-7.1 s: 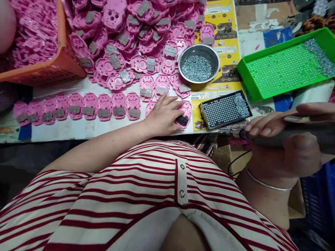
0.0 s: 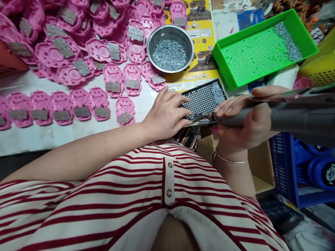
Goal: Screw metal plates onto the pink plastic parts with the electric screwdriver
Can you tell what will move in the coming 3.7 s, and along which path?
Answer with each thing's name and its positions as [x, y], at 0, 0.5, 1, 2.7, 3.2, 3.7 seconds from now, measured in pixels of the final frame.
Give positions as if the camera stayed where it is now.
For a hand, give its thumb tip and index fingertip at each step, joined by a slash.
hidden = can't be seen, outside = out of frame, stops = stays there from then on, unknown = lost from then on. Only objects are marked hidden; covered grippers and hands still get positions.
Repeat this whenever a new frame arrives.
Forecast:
gray electric screwdriver: [277, 116] [264, 122] [242, 131] [205, 101] [205, 104] [270, 134]
left hand: [190, 119]/[190, 115] [192, 128]/[192, 127] [184, 128]/[181, 128] [169, 119]/[173, 110] [169, 120]/[172, 109] [193, 112]/[194, 115]

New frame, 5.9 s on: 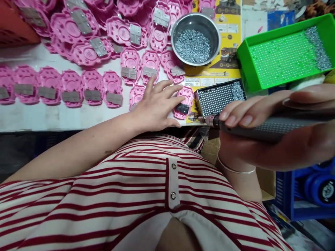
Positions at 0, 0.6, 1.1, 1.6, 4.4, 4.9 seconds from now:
gray electric screwdriver: [277, 125] [246, 103] [251, 109] [257, 112] [281, 114] hidden
pink plastic part with black plate: [183, 103] [187, 105] [187, 105] [187, 106] [174, 76] hidden
left hand: [182, 123]/[187, 102] [186, 118]/[186, 107] [185, 116]/[186, 107] [185, 117]/[185, 108] [182, 91]/[174, 80] [142, 97]/[139, 88]
right hand: [291, 116]/[262, 82] [225, 101]/[226, 77] [225, 103]/[193, 101] [222, 108]/[223, 78] unknown

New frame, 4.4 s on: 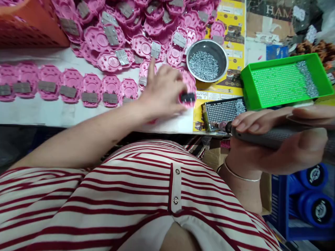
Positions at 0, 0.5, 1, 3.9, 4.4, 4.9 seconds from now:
gray electric screwdriver: [283, 135] hidden hidden hidden hidden [271, 148]
pink plastic part with gray plate: hidden [151, 108] [152, 109] [193, 117] stops
left hand: [192, 103]/[184, 93] [155, 105]/[152, 96] [155, 113]/[151, 113] [199, 132]/[195, 131] [199, 135]/[196, 134] [187, 123]/[185, 125]

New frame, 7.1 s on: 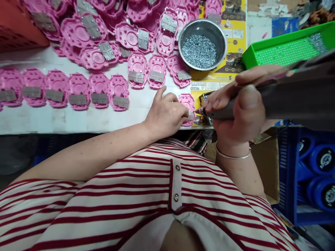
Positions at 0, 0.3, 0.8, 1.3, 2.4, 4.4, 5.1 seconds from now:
gray electric screwdriver: [270, 99] [276, 118] [274, 121] [270, 118] [267, 119] [267, 130] [255, 120]
left hand: [185, 114]/[186, 117] [186, 115]/[184, 117] [191, 120]/[186, 119] [193, 122]/[190, 113] [190, 121]/[188, 113] [190, 125]/[190, 111] [191, 124]/[195, 110]
right hand: [243, 95]/[239, 74] [262, 113]/[257, 89] [218, 110]/[243, 59] [202, 100]/[229, 61] [229, 116]/[228, 92] [274, 124]/[266, 102] [250, 106]/[247, 90]

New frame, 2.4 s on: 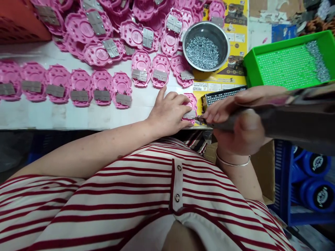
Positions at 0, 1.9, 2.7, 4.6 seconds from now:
gray electric screwdriver: [272, 119] [272, 129] [261, 120] [306, 137]
left hand: [191, 121]/[190, 113] [191, 125]/[192, 111] [193, 124]/[197, 110] [190, 123]/[192, 113]
right hand: [236, 115]/[234, 92] [280, 124]/[272, 103] [258, 106]/[253, 91] [307, 128]/[305, 114]

